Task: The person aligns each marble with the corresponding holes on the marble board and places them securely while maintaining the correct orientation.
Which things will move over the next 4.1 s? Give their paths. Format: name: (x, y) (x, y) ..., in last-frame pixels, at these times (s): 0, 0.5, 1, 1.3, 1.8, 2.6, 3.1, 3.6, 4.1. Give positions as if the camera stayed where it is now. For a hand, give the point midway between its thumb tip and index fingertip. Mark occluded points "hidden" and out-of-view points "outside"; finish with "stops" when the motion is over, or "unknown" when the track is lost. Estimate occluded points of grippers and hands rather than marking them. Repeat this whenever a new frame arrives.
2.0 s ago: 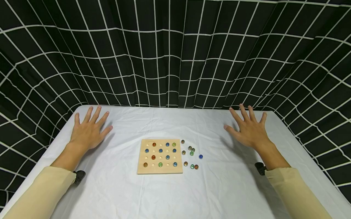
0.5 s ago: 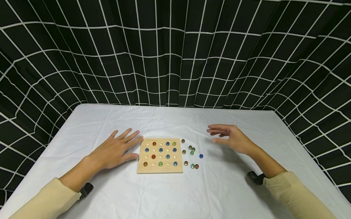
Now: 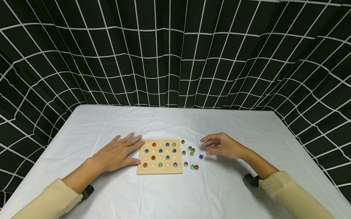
blue glass marble: (201, 157) (201, 157) (201, 157) (201, 157) (196, 153) (178, 157) (176, 157) stops
right hand: (207, 148) (204, 155) (203, 156) (203, 156) (198, 153) (181, 157) (178, 157) (179, 156) (193, 158)

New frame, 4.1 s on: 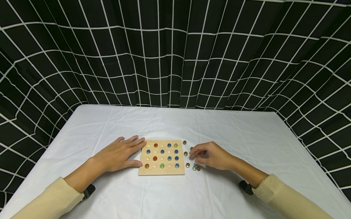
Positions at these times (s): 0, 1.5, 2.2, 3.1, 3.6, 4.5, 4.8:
red glass marble: (198, 168) (189, 164) (172, 164) (169, 166) stops
green glass marble: (194, 168) (194, 168) (194, 168) (194, 168) (194, 168) (191, 164) (185, 159)
right hand: (195, 159) (192, 163) (175, 164) (176, 159) (191, 162) (193, 165) (188, 160)

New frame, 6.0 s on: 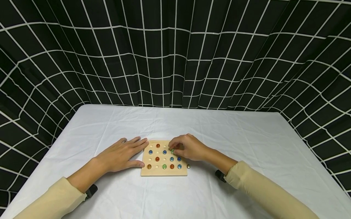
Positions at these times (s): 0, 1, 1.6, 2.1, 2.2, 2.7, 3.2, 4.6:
amber glass marble: (188, 166) (188, 166) (188, 166) (189, 164) (188, 162) (184, 157) (175, 154) (164, 159)
right hand: (174, 151) (190, 162) (191, 167) (191, 164) (192, 163) (187, 157) (178, 155) (182, 146)

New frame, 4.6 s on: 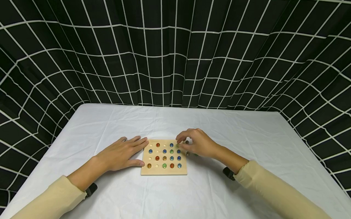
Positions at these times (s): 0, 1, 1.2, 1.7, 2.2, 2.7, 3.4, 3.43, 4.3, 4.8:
olive-brown glass marble: hidden (194, 149) (194, 149) (189, 146) (175, 153) (161, 160) (155, 165) stops
right hand: (182, 145) (196, 148) (195, 148) (191, 147) (178, 154) (163, 161) (157, 165) (158, 165) (193, 147) (199, 149)

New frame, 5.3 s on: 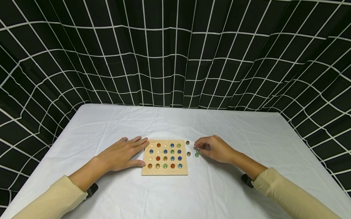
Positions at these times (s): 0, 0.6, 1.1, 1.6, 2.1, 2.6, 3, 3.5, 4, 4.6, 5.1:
dark green glass marble: (197, 150) (185, 145) (171, 144) (165, 145) stops
green glass marble: (197, 155) (197, 155) (197, 155) (197, 155) (197, 155) (197, 155) (197, 155) (196, 153) (184, 146) (165, 148) (159, 150)
right hand: (200, 150) (188, 145) (174, 144) (167, 145) (176, 142) (194, 151) (198, 154) (198, 152) (187, 147) (167, 149) (161, 150)

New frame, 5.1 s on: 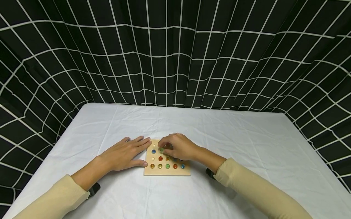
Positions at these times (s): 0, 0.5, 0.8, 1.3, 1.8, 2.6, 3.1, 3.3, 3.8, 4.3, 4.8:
brown glass marble: (190, 143) (190, 143) (190, 143) (190, 143) (190, 143) (179, 142) (166, 145) (160, 150) (153, 155) (153, 158) (153, 158)
right hand: (164, 151) (168, 147) (183, 139) (193, 143) (193, 143) (182, 141) (168, 147) (162, 150) (156, 156) (156, 156) (178, 143)

